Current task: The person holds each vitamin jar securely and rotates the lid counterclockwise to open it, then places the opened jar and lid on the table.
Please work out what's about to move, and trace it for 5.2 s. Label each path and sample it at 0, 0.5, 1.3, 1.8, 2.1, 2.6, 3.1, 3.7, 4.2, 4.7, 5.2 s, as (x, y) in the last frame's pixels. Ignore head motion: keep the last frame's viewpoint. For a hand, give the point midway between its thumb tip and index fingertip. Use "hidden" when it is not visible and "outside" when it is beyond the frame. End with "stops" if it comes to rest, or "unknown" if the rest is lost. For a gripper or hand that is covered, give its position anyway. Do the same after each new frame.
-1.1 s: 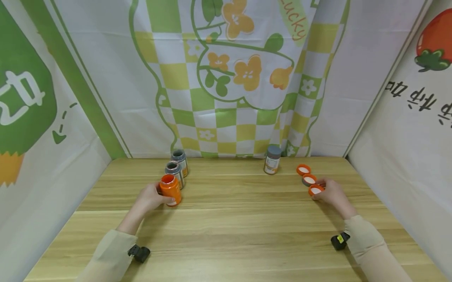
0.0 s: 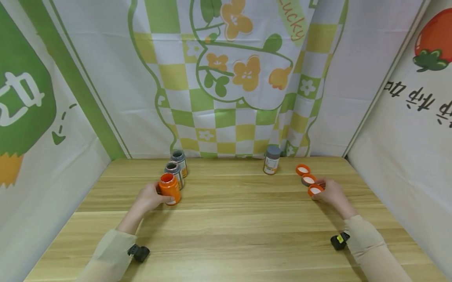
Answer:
left hand: (166, 193) (164, 198) (169, 204) (183, 202) (194, 193) (210, 180) (223, 169) (239, 163) (247, 162) (253, 161) (258, 162)
right hand: (306, 189) (306, 189) (303, 183) (294, 181) (285, 180) (274, 181) (270, 184) (269, 188) stops

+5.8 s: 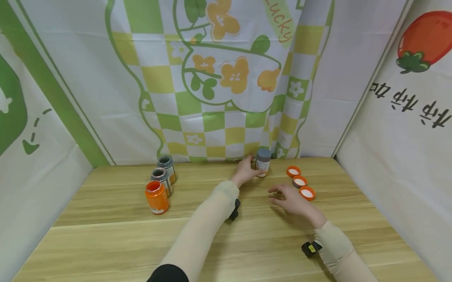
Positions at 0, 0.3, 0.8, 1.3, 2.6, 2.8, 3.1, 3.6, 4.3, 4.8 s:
gray vitamin jar with white label: (263, 165) (263, 165) (260, 166) (251, 168) (236, 172) (234, 173) (231, 175) (227, 178) (227, 184) (231, 188)
gray jar lid with orange rim: (264, 154) (264, 153) (262, 154) (253, 156) (241, 161) (239, 163) (236, 164) (233, 168) (236, 176) (241, 181)
left hand: (253, 163) (257, 163) (254, 163) (245, 165) (231, 172) (229, 173) (226, 174) (222, 177) (223, 184) (227, 188)
right hand: (262, 194) (263, 194) (262, 193) (259, 192) (247, 190) (245, 189) (242, 188) (238, 182) (236, 173) (233, 171)

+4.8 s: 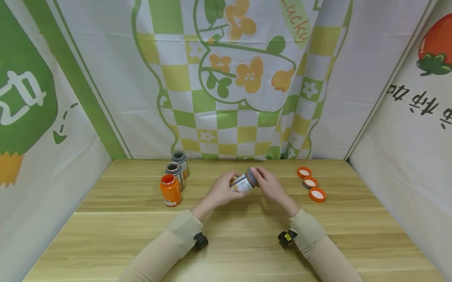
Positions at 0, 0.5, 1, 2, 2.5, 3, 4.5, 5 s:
gray vitamin jar with white label: (242, 184) (244, 185) (245, 186) (244, 188) (246, 188) (246, 188) (247, 190) (249, 191)
gray jar lid with orange rim: (252, 178) (254, 180) (256, 181) (256, 182) (257, 182) (257, 182) (259, 184) (259, 185)
left hand: (238, 185) (240, 186) (240, 186) (239, 189) (240, 190) (240, 190) (239, 196) (242, 198)
right hand: (244, 169) (242, 171) (243, 173) (244, 174) (245, 174) (246, 175) (248, 176) (252, 178)

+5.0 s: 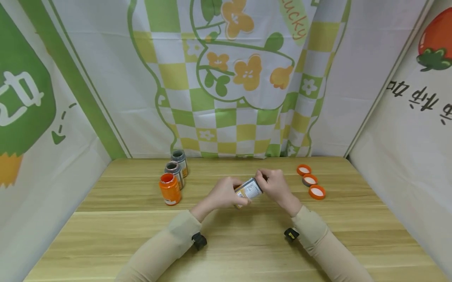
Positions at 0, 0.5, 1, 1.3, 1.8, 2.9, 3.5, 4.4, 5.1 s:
gray vitamin jar with white label: (248, 190) (247, 188) (245, 188) (244, 188) (243, 188) (240, 185) stops
left hand: (242, 196) (241, 195) (240, 193) (239, 192) (238, 191) (237, 187) stops

